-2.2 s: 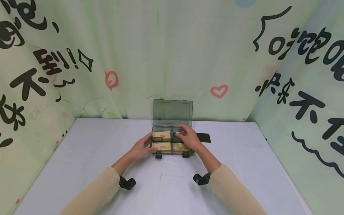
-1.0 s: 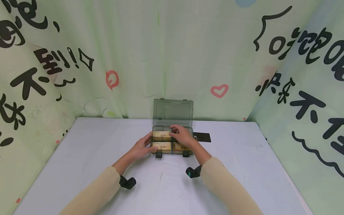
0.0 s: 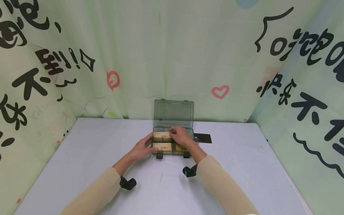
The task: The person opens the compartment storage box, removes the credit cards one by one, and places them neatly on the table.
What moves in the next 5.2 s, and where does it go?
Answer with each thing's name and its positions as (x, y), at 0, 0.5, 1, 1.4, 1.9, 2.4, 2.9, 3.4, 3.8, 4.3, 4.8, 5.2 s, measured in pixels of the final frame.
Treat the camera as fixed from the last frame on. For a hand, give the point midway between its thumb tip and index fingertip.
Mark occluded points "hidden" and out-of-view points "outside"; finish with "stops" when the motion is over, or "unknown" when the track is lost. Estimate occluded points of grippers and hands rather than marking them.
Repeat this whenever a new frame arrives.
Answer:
yellow credit card: (162, 137) (162, 137) (163, 136) (163, 136) (163, 134) (164, 133) (163, 131) (166, 129) (171, 127) (173, 126) (176, 129) (177, 131)
right hand: (173, 132) (173, 133) (173, 134) (173, 132) (175, 133) (175, 133) (175, 131) (178, 129) (182, 127) (185, 127) (188, 127) (189, 129)

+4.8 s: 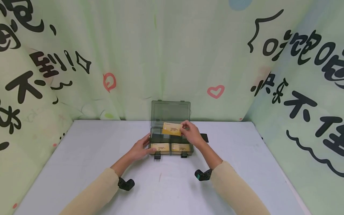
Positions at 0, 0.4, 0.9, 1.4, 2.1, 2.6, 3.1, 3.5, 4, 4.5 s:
yellow credit card: (173, 129) (175, 132) (182, 133) (191, 134) (198, 137) (202, 137) (206, 139) (208, 143) (206, 147) (203, 149)
right hand: (184, 127) (186, 129) (193, 129) (202, 131) (209, 133) (213, 134) (217, 136) (219, 140) (216, 143) (213, 146)

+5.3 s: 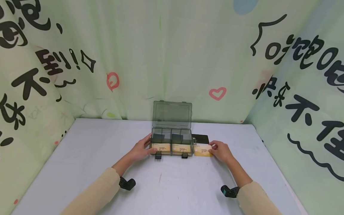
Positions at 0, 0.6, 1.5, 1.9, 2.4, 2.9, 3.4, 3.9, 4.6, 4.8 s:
right hand: (213, 147) (213, 146) (213, 145) (213, 144) (209, 142) (205, 140) (199, 138) (194, 138) (188, 138) (186, 139)

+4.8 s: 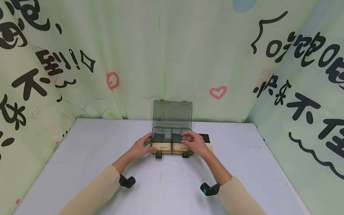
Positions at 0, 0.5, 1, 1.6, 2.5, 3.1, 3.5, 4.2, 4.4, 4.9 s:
right hand: (186, 138) (182, 140) (179, 141) (176, 143) (173, 144) (171, 144) (171, 145) (171, 145) (171, 144) (174, 144)

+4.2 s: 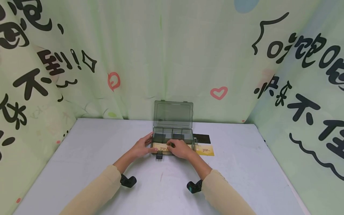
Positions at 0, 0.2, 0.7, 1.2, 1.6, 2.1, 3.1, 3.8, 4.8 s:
yellow credit card: (162, 147) (162, 147) (163, 147) (163, 146) (164, 143) (167, 141) (173, 140) (178, 138) (185, 137)
right hand: (171, 145) (171, 145) (174, 144) (174, 143) (176, 141) (179, 138) (184, 136) (189, 135) (196, 134)

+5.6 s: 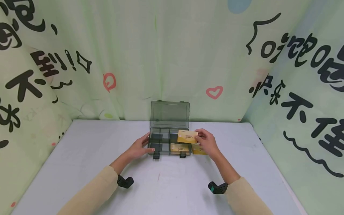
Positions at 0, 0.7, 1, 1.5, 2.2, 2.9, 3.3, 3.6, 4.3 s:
yellow credit card: (188, 137) (192, 137) (195, 138) (198, 138) (204, 138) (208, 138) (211, 139) (213, 139) (215, 139)
right hand: (198, 134) (202, 134) (205, 134) (209, 134) (215, 134) (218, 134) (220, 134) (222, 135) (226, 136)

